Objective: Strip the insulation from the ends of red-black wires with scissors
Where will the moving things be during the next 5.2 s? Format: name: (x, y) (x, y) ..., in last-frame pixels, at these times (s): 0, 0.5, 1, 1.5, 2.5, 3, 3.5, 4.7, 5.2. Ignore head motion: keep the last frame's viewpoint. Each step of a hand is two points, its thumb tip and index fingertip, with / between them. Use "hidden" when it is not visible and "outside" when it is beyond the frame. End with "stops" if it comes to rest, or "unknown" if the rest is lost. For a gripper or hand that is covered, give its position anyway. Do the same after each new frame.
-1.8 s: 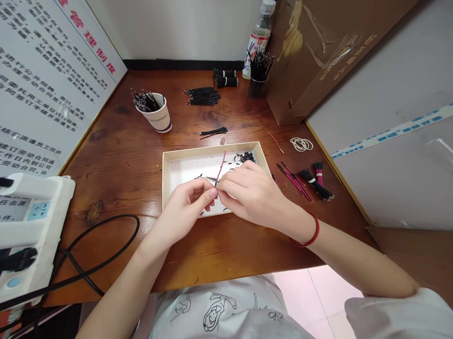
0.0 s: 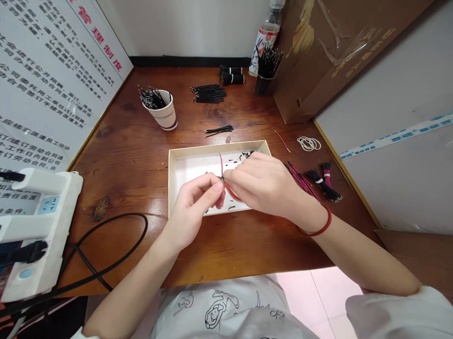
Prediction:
red-handled scissors: (232, 189) (232, 189) (232, 189) (232, 189) (232, 189) (232, 189) (232, 189) (238, 175) (241, 196)
red wire with black tip: (222, 169) (231, 165) (217, 161) (237, 178) (281, 142) (296, 128) (286, 143) stops
left hand: (223, 179)/(220, 202) (232, 182)/(225, 203) (220, 182)/(221, 204) (226, 189)/(224, 203) (225, 194)/(228, 202) (225, 195)/(227, 203) (227, 196)/(229, 202) (204, 193)/(208, 202) (204, 194)/(205, 202)
right hand: (229, 175)/(232, 189) (230, 185)/(241, 201) (265, 144)/(267, 153) (249, 173)/(244, 174) (287, 143)/(288, 147) (296, 132)/(293, 132) (282, 174)/(286, 180) (241, 179)/(242, 179) (237, 196)/(243, 197)

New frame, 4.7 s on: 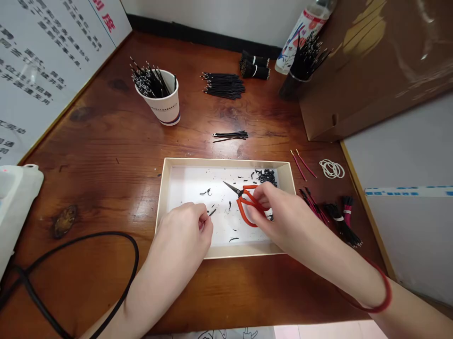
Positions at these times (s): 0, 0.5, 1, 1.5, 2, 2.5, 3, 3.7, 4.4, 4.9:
red-handled scissors: (246, 200) (244, 227) (244, 228) (244, 225) (266, 229) (244, 216) (265, 234) stops
red wire with black tip: (210, 215) (209, 215) (210, 214) (209, 214) (219, 216) (220, 228) (233, 255) (235, 237) (238, 240) (237, 265)
left hand: (202, 218)/(204, 232) (201, 219)/(201, 232) (198, 218)/(200, 231) (198, 218)/(200, 231) (216, 217)/(222, 218) (242, 217)/(232, 212) (245, 234)/(246, 238) (233, 230)/(241, 238) (235, 232)/(242, 242) (243, 236)/(246, 245)
right hand: (250, 208)/(251, 208) (242, 229)/(249, 233) (242, 227)/(249, 231) (246, 226)/(265, 230) (263, 230)/(271, 231) (244, 209)/(240, 209) (243, 225)/(239, 226) (240, 226)/(239, 229) (241, 233)/(240, 235) (244, 235)/(245, 240)

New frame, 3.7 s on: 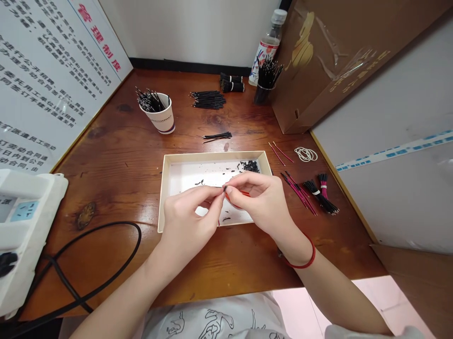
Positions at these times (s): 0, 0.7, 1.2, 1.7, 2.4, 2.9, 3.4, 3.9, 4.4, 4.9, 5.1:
red wire with black tip: (222, 199) (224, 200) (224, 215) (225, 194) (219, 223) (224, 195) (225, 193) (230, 215) (231, 204) stops
left hand: (220, 194)/(227, 199) (222, 196)/(228, 202) (227, 197)/(230, 202) (222, 197)/(227, 204) (230, 203)/(230, 207) (223, 195)/(227, 203) (221, 190)/(224, 196) (236, 206)/(230, 219) (235, 198)/(233, 207) (224, 195)/(227, 200) (226, 197)/(230, 202)
right hand: (225, 190)/(223, 192) (226, 195)/(225, 195) (227, 193)/(227, 195) (227, 194)/(225, 197) (225, 199)/(231, 198) (224, 199)/(227, 198) (229, 197)/(228, 198) (232, 217)/(238, 218) (228, 210)/(233, 207) (231, 206)/(231, 205) (228, 207)/(230, 204)

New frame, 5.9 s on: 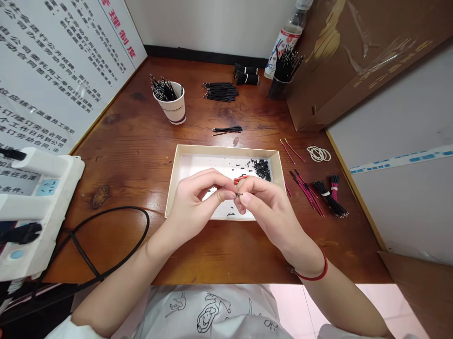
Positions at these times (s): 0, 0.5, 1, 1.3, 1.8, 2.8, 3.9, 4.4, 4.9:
red-handled scissors: (239, 180) (240, 190) (260, 199) (241, 208) (241, 208) (242, 208) (253, 194) stops
red wire with black tip: (236, 195) (227, 180) (215, 166) (211, 164) (214, 166) (213, 167) (231, 181) (235, 166) (233, 170)
left hand: (234, 189)/(235, 197) (224, 179)/(229, 182) (212, 168)/(218, 165) (208, 167)/(215, 164) (209, 168)/(217, 167) (206, 171)/(218, 169) (221, 177)/(228, 179) (231, 186)/(233, 190) (236, 190)/(236, 196)
right hand: (235, 195)/(241, 208) (241, 191)/(241, 188) (235, 194)/(245, 191) (217, 215)/(235, 209) (217, 214)/(236, 208) (219, 216)/(237, 209) (234, 182)/(234, 185) (233, 184)/(236, 188) (239, 189)/(237, 193)

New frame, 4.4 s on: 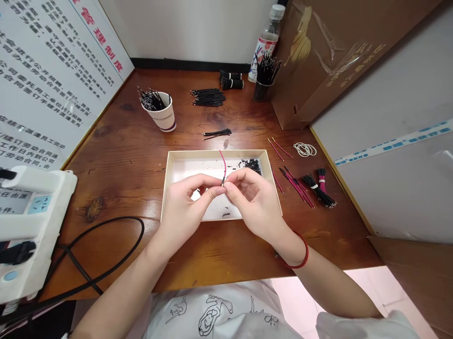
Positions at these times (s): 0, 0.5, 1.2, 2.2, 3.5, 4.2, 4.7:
red wire with black tip: (224, 168) (221, 171) (215, 188) (220, 202) (223, 192) (284, 143) (280, 149)
left hand: (223, 186)/(224, 190) (226, 190)/(228, 195) (220, 208)/(222, 222) (218, 203)/(219, 215) (223, 192)/(219, 210) (222, 193)/(212, 203) (222, 193)/(217, 199)
right hand: (223, 184)/(226, 188) (229, 188)/(228, 193) (232, 208)/(232, 220) (266, 165)/(260, 170) (229, 184)/(229, 190) (285, 133)/(285, 136) (222, 196)/(222, 196)

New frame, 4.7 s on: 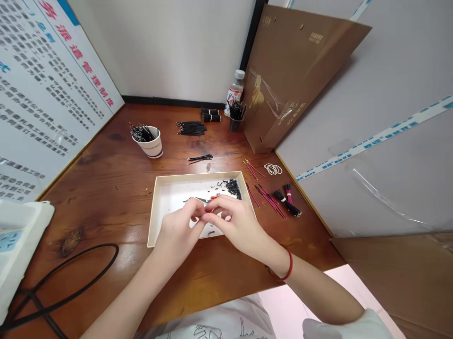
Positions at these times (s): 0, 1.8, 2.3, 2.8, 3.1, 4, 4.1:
red-handled scissors: (214, 200) (214, 200) (214, 200) (216, 203) (217, 205) (222, 218) (222, 218)
red wire with black tip: hidden hidden (267, 190) (198, 197) (197, 212) stops
left hand: (204, 211)/(200, 216) (218, 234)/(217, 240) (214, 213)/(214, 213) (197, 202)/(199, 199) (193, 215)/(198, 225) (191, 215)/(194, 227) (191, 216)/(194, 228)

